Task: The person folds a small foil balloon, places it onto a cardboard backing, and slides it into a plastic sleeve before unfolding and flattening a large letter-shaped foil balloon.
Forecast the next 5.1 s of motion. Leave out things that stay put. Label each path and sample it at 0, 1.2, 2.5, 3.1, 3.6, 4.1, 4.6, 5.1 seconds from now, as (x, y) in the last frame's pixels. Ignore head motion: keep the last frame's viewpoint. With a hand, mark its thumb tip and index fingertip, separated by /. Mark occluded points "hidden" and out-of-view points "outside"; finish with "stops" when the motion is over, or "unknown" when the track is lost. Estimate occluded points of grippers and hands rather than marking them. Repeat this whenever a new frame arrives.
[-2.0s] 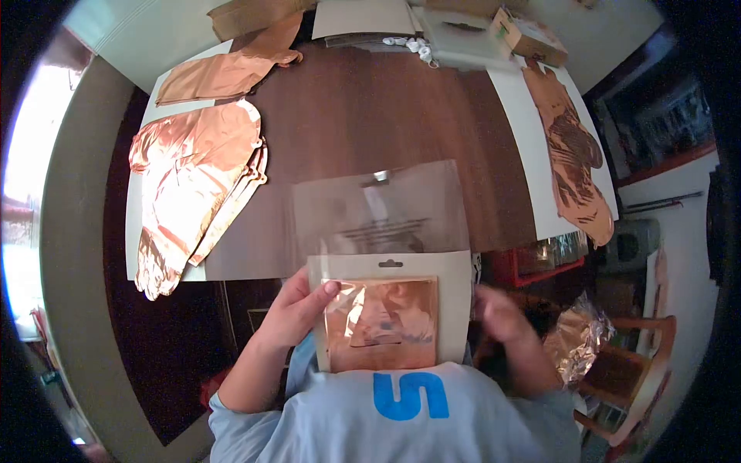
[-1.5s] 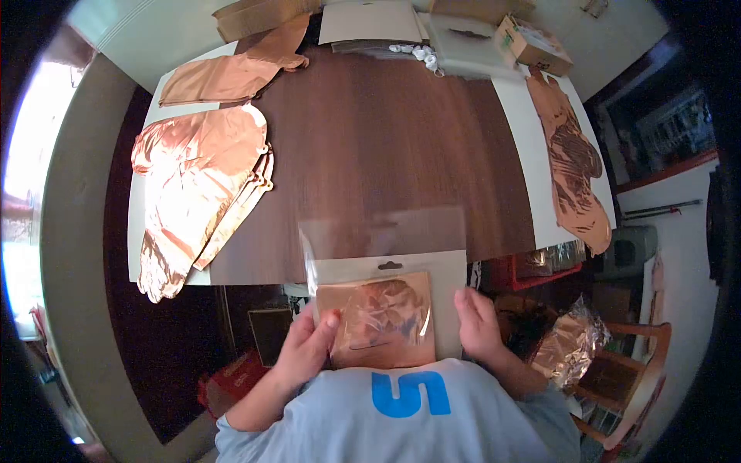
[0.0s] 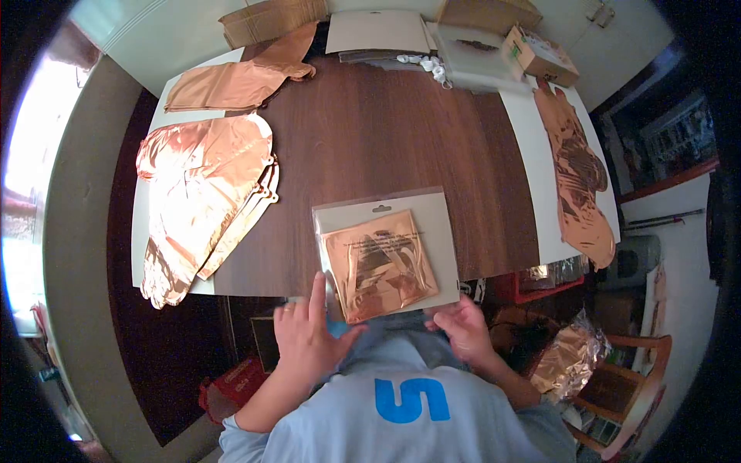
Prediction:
clear plastic sleeve: (386, 255) (392, 244) (388, 230) (385, 228) (385, 228) (385, 228) (386, 230) (386, 221)
cardboard backing card: (387, 257) (393, 244) (388, 230) (385, 228) (385, 228) (385, 228) (386, 229) (386, 220)
folded copper foil balloon: (380, 265) (389, 243) (384, 229) (382, 228) (382, 228) (382, 228) (382, 227) (381, 220)
small white ribbon coil: hidden hidden hidden (439, 78) (469, 185) (482, 209) (399, 306) (389, 284)
left hand: (352, 328)/(322, 272) (372, 314)/(381, 275) (364, 299)/(378, 253) (374, 289)/(377, 264) (372, 288)/(376, 260) (370, 282)/(377, 260) (370, 286)/(379, 259) (366, 279)/(376, 243)
right hand: (437, 310)/(433, 302) (433, 293)/(422, 298) (419, 336)/(412, 334) (441, 81)/(441, 81) (473, 189)/(476, 185) (485, 208)/(486, 206) (407, 315)/(405, 305) (398, 300)/(395, 287)

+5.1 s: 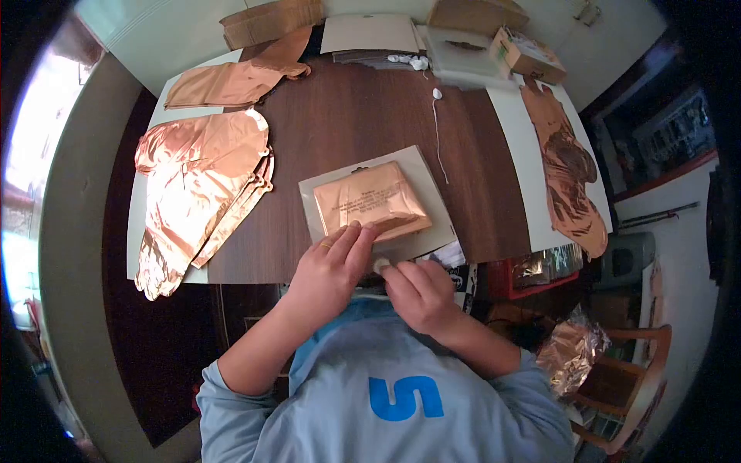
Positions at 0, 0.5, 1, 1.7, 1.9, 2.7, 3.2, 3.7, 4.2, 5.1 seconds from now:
white ribbon coil with loose tail: (437, 94) (437, 94) (437, 94) (433, 78) (435, 87) stops
thin clear straw: hidden hidden hidden hidden hidden (404, 144) (440, 257) hidden hidden hidden
left hand: (358, 262)/(367, 224) (362, 264)/(373, 228) (360, 265)/(372, 241) (359, 271)/(376, 239) (359, 271)/(375, 241) (366, 281)/(370, 243) (383, 267)/(388, 250) (385, 269)/(389, 252) (380, 279)/(386, 259) (369, 278)/(378, 257)
right hand: (390, 283)/(386, 268) (367, 266)/(366, 246) (451, 204)/(447, 190) (435, 149)/(436, 151) (447, 107)/(451, 110) (424, 155)/(428, 147) (438, 282)/(445, 279) (435, 260)/(444, 231) (437, 258)/(434, 240) (443, 273)/(442, 259)

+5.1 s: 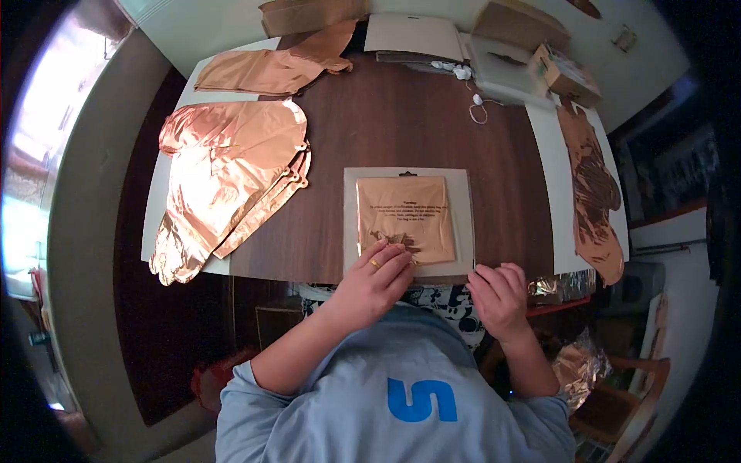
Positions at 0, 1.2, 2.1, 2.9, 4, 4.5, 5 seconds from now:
clear plastic sleeve: (408, 222) (414, 216) (409, 213) (405, 216) (412, 244) (404, 240) (401, 242)
cardboard backing card: (408, 222) (414, 216) (409, 213) (405, 216) (412, 244) (404, 240) (401, 242)
folded copper foil balloon: (404, 220) (409, 213) (406, 212) (400, 215) (410, 244) (401, 239) (398, 242)
left hand: (400, 286)/(411, 267) (406, 275)/(417, 262) (331, 316)/(330, 311) (300, 353)/(290, 353) (363, 298)/(358, 295) (402, 339)/(431, 307) (359, 289)/(368, 268)
right hand: (471, 288)/(473, 274) (455, 321)/(459, 314) (442, 301)/(451, 285) (442, 303)/(448, 287) (464, 293)/(478, 288) (461, 277)/(480, 250) (485, 261)/(487, 237)

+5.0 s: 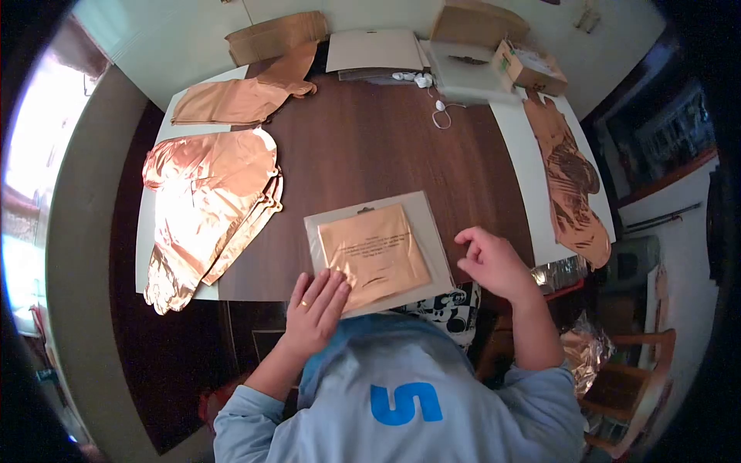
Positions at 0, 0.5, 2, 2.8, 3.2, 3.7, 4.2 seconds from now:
clear plastic sleeve: (377, 253) (423, 218) hidden hidden hidden hidden hidden
cardboard backing card: (377, 253) (423, 215) hidden hidden hidden hidden hidden
folded copper foil balloon: (374, 253) (420, 222) hidden hidden hidden hidden hidden
copper letter A foil balloon: (206, 203) (206, 203) (206, 203) (209, 193) (201, 193) (293, 229) (365, 204)
left hand: (340, 302)/(345, 281) (333, 268)/(327, 243) (320, 318)/(322, 294) (193, 244)/(189, 242) (192, 214)/(187, 212) (204, 190)/(194, 178) (324, 198)/(325, 160)
right hand: (460, 262)/(460, 239) (541, 198)/(549, 161) (563, 273)/(572, 262) (458, 333)/(461, 332) (216, 207)/(194, 184) (380, 226)/(360, 223) (436, 173)/(424, 165)

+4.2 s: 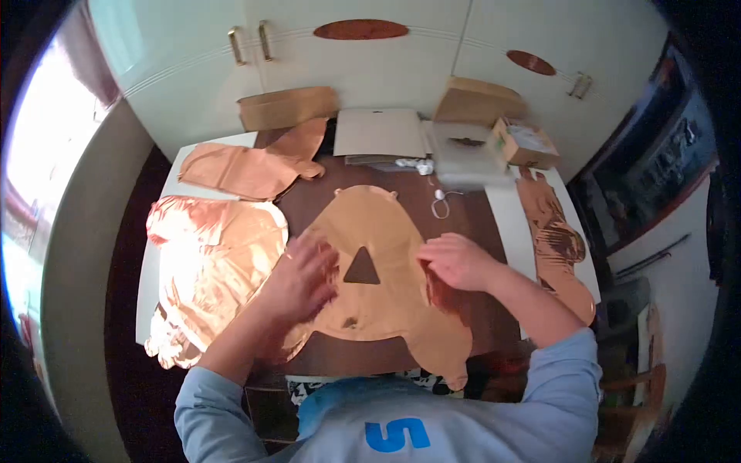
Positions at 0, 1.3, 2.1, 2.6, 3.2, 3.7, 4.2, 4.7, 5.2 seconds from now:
copper letter A foil balloon: (365, 284) (312, 293) stops
copper foil balloon with red valve: (556, 243) (550, 232) (662, 302) (529, 222) (384, 279) (378, 273) stops
left hand: (331, 286)/(334, 253) (355, 287)/(356, 260) (548, 283)/(549, 258) (474, 243)/(481, 226) (341, 314)/(342, 285) (298, 188)/(298, 180) (301, 161)/(305, 158) (295, 158)/(293, 153) (293, 166)/(293, 162)
right hand: (434, 266)/(423, 258) (559, 204)/(558, 206) (671, 302)/(673, 305) (518, 177)/(509, 181) (361, 201)/(372, 202) (385, 235)/(392, 207) (388, 234)/(391, 208) (326, 172)/(324, 165) (312, 159)/(314, 156)

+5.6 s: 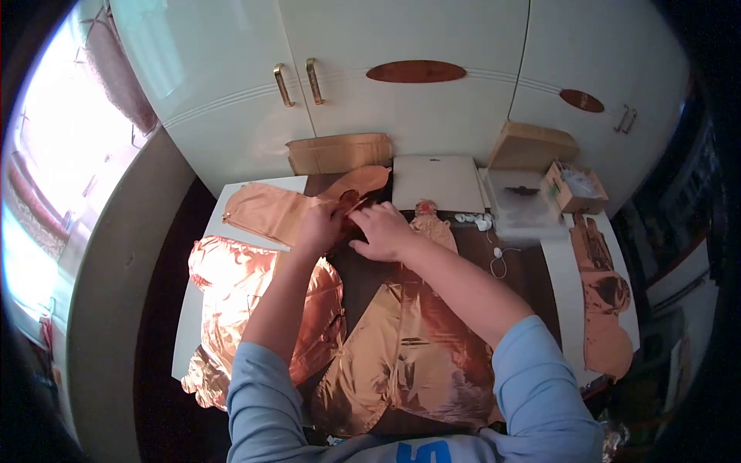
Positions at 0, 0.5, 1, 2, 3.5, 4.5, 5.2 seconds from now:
copper letter foil balloon: (299, 213) (316, 205) (187, 181) (328, 139) (607, 221) (464, 354) (465, 354)
left hand: (341, 211)/(342, 210) (310, 192)/(310, 194) (135, 127)/(139, 131) (277, 220)/(261, 212) (404, 385)/(413, 349) (401, 398)/(398, 368) (436, 358)/(437, 333)
right hand: (352, 244)/(354, 219) (344, 237)/(352, 209) (337, 225)/(346, 196) (357, 103)/(365, 99) (643, 199)/(644, 174) (477, 432)/(479, 423) (470, 435)/(474, 426)

